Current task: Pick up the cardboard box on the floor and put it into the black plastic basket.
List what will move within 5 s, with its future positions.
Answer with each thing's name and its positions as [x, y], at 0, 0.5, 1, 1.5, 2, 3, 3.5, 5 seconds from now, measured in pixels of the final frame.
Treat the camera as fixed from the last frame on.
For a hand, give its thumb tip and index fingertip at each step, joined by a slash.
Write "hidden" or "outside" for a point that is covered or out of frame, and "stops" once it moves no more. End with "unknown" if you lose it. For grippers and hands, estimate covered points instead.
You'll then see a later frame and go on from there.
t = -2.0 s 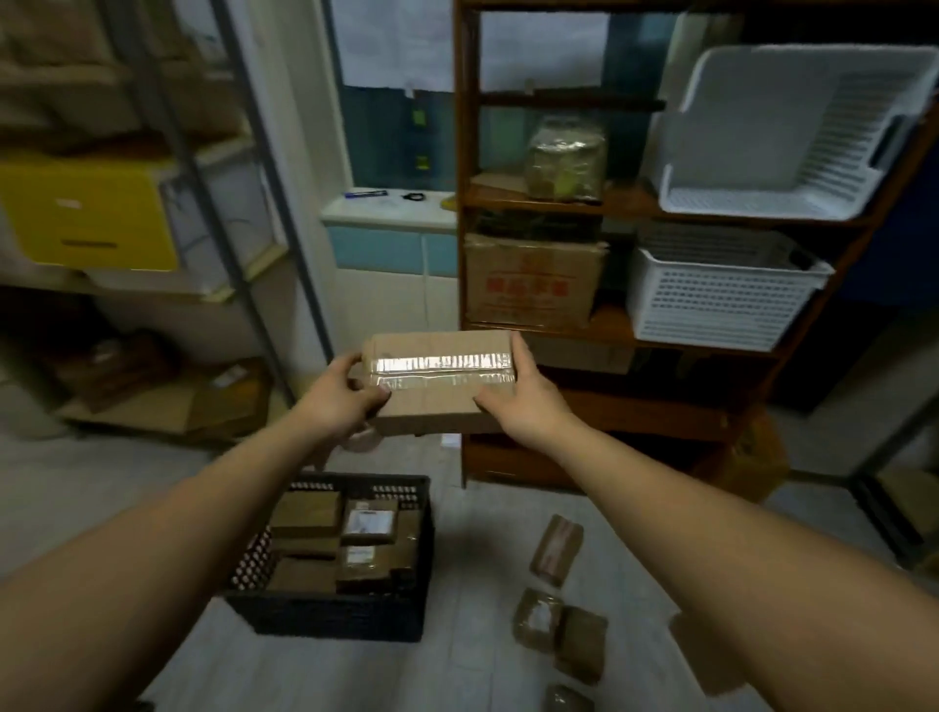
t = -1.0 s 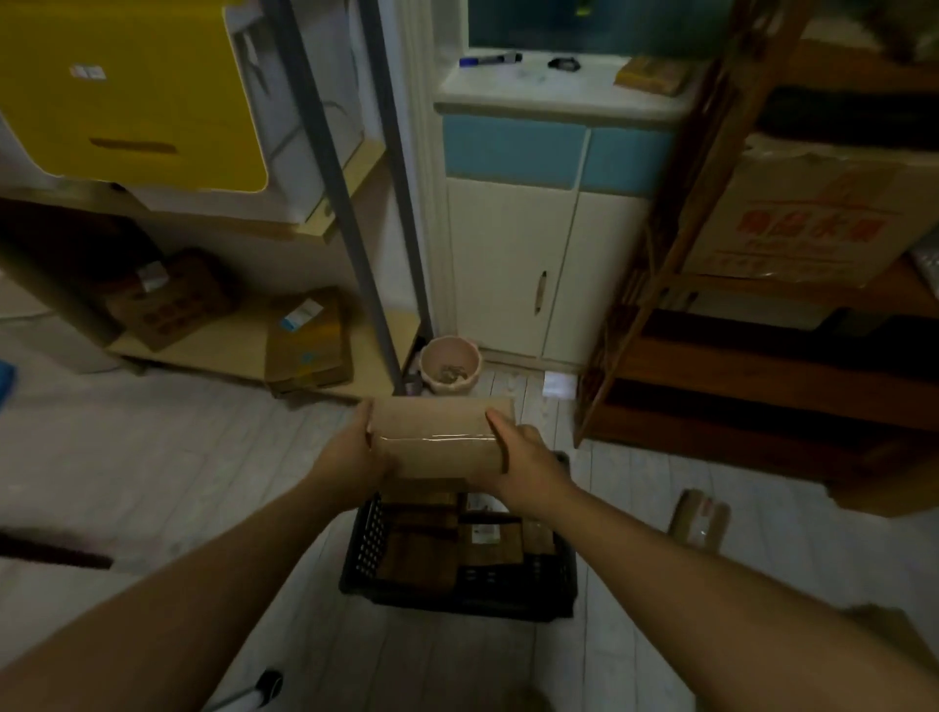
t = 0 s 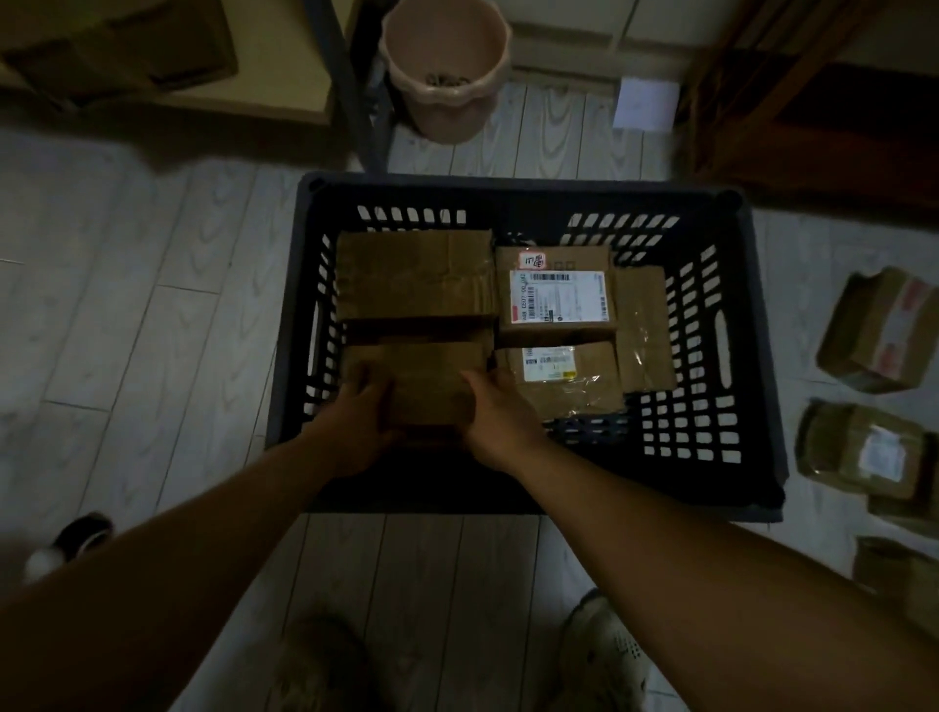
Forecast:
brown box with clear tape seam: [415, 385] [436, 389] stops
long tape-wrapped cardboard box: [898, 573] [898, 573] [898, 573] [898, 573] [898, 573] [898, 573] [895, 614] hidden
left hand: [405, 430]/[390, 361] [406, 397]/[362, 307] unknown
right hand: [462, 425]/[460, 369] [501, 389]/[518, 352] unknown

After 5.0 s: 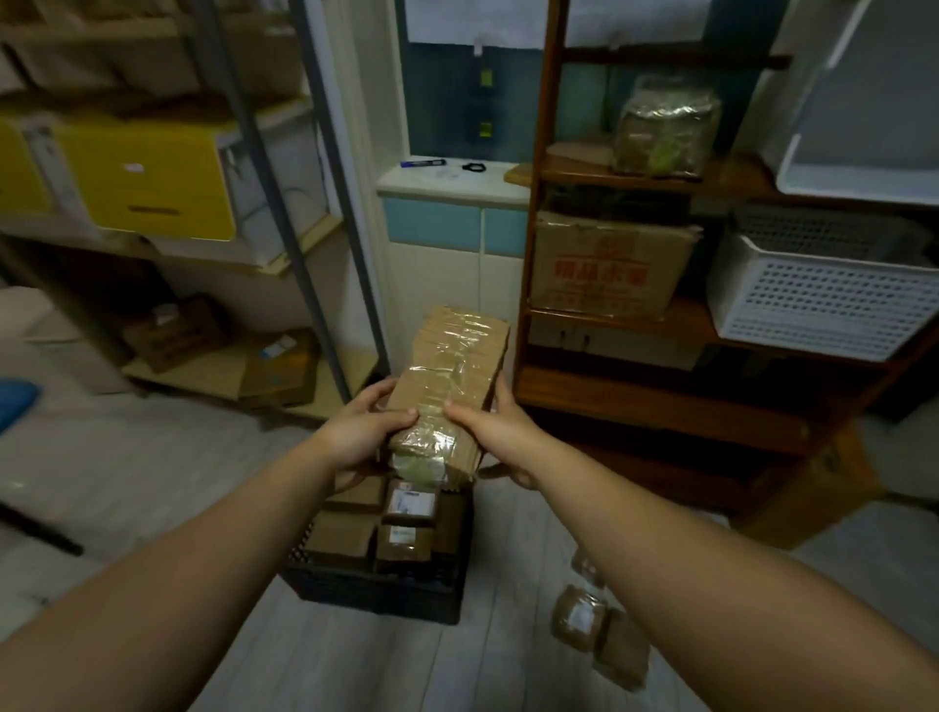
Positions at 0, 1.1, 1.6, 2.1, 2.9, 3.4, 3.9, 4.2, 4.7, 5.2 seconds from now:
long tape-wrapped cardboard box: [446, 393] [401, 468] [436, 509] [438, 511] stops
left hand: [419, 417]/[408, 386] [389, 479]/[391, 462] [425, 522]/[429, 506] [427, 533]/[428, 506] [405, 455]/[414, 433] [526, 476]/[546, 426] [907, 692]/[867, 588] outside/[922, 540] [917, 588]/[871, 545] [803, 652]/[764, 618]
right hand: [439, 401]/[485, 362] [379, 505]/[404, 458] [425, 543]/[440, 505] [436, 544]/[447, 514] [465, 490]/[498, 477] [643, 581]/[719, 570] outside outside outside [880, 686]/[887, 677]

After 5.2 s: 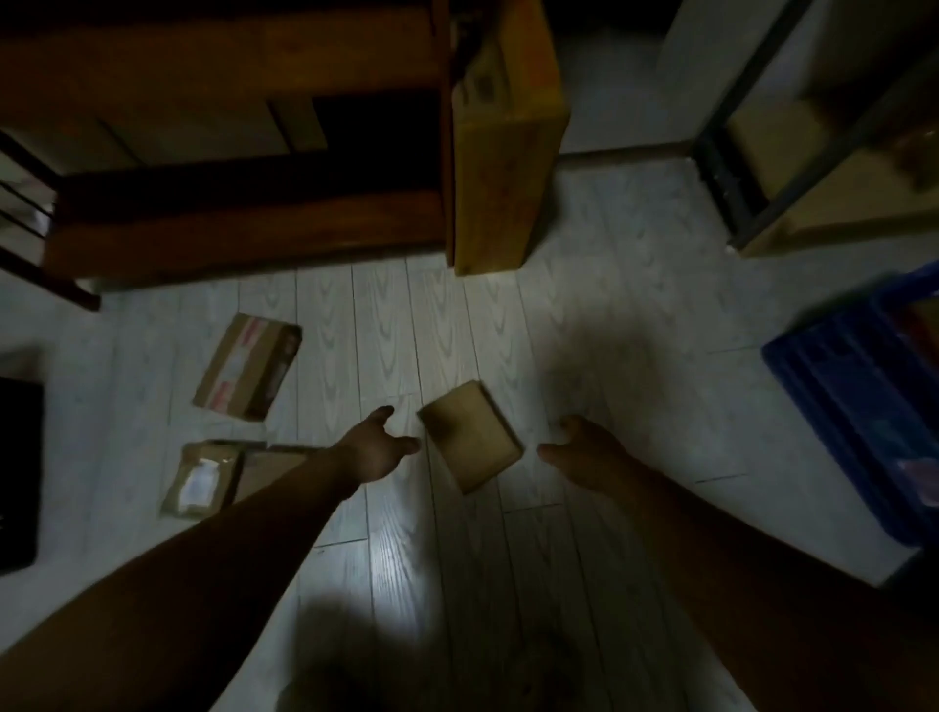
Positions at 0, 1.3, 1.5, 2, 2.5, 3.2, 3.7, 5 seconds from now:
plain brown cardboard box: [469, 436] hidden hidden hidden hidden hidden outside outside

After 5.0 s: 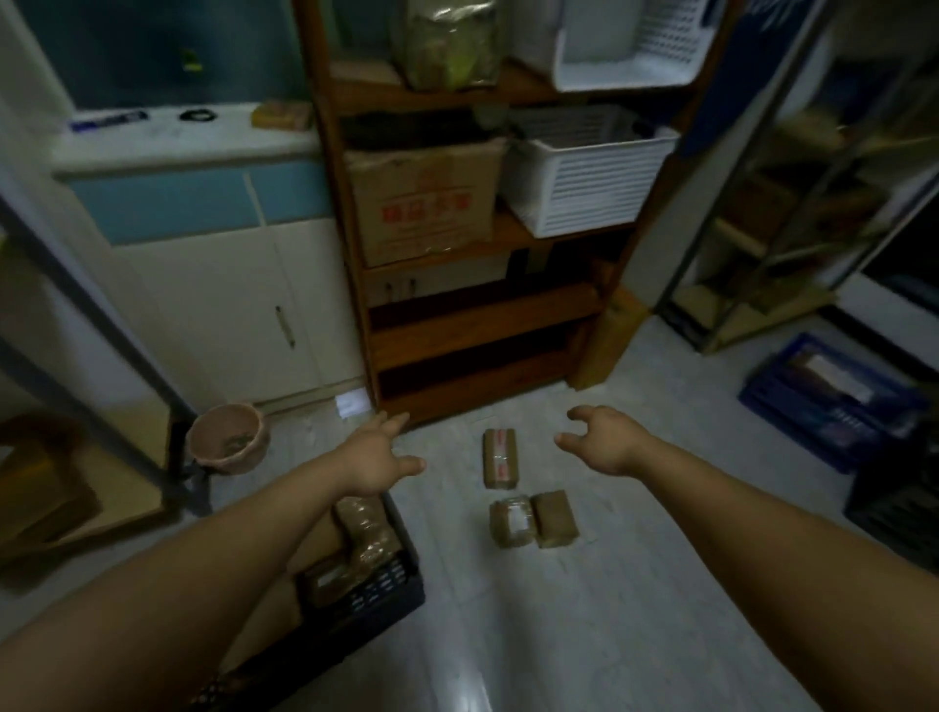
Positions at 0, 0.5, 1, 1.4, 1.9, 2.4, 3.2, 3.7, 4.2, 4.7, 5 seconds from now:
small glossy taped cardboard box: [553, 518] [553, 518] [553, 518] [553, 518] [555, 516] [558, 514] [553, 392] [414, 394] [274, 514] [232, 518] [285, 577]
left hand: [439, 458]/[405, 407] [603, 421]/[567, 384] [618, 400]/[596, 389] [582, 481]/[586, 472] [549, 521]/[545, 526] [565, 522]/[553, 518] [556, 404]/[529, 388] [406, 409]/[353, 398] [244, 542]/[191, 489] [227, 548]/[180, 479] [270, 603]/[246, 538]
right hand: [553, 432]/[570, 407] [696, 413]/[698, 396] [680, 409]/[675, 394] [614, 471]/[616, 461] [559, 517]/[557, 518] [572, 521]/[564, 510] [574, 377]/[569, 333] [444, 363]/[429, 340] [290, 503]/[274, 437] [261, 527]/[237, 458] [303, 590]/[282, 527]

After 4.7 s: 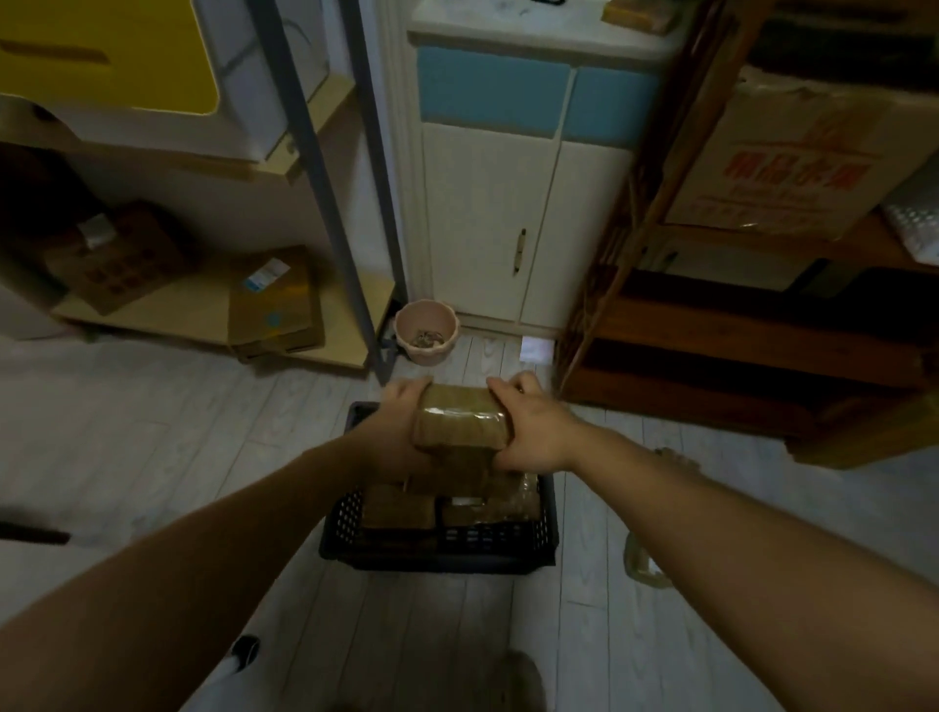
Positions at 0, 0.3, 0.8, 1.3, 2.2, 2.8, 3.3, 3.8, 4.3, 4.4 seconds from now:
small glossy taped cardboard box: [461, 435] [458, 502] [473, 521] [465, 527] [476, 531] [487, 535] [486, 536] [496, 536] stops
left hand: [451, 465]/[430, 372] [442, 519]/[440, 445] [456, 529]/[465, 476] [449, 545]/[461, 495] [467, 541]/[477, 509] [477, 541]/[482, 506] [478, 542]/[483, 510] [485, 522]/[482, 493] [563, 495]/[552, 436] [603, 501]/[580, 433]
right hand: [487, 461]/[484, 376] [473, 526]/[473, 453] [486, 533]/[481, 482] [480, 545]/[470, 497] [489, 541]/[480, 506] [502, 539]/[492, 514] [499, 544]/[495, 529] [508, 531]/[510, 511] [706, 545]/[727, 501] [773, 559]/[798, 514]

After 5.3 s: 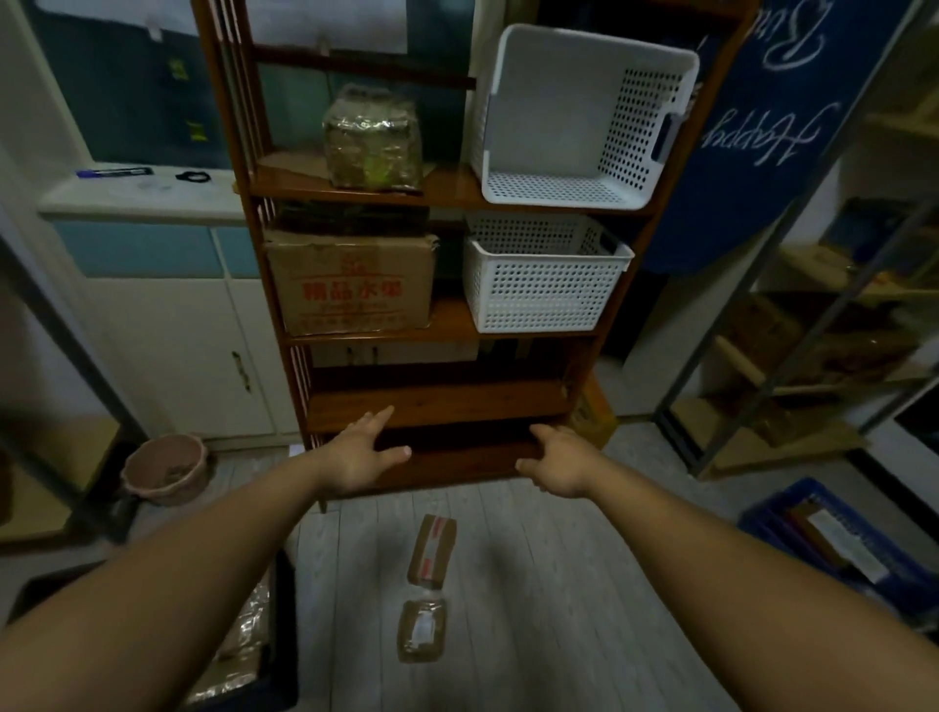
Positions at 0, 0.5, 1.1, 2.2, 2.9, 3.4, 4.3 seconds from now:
small taped box with white label: [423, 630] [423, 630] [422, 627] [391, 421] [148, 405] outside outside
left hand: [413, 444]/[393, 401] [409, 466]/[386, 441] [415, 609]/[406, 599] [374, 433]/[356, 408] [78, 437]/[36, 401] outside outside
right hand: [508, 459]/[528, 420] [487, 479]/[498, 453] [432, 609]/[437, 596] [411, 425]/[429, 379] [156, 387]/[200, 324] outside outside

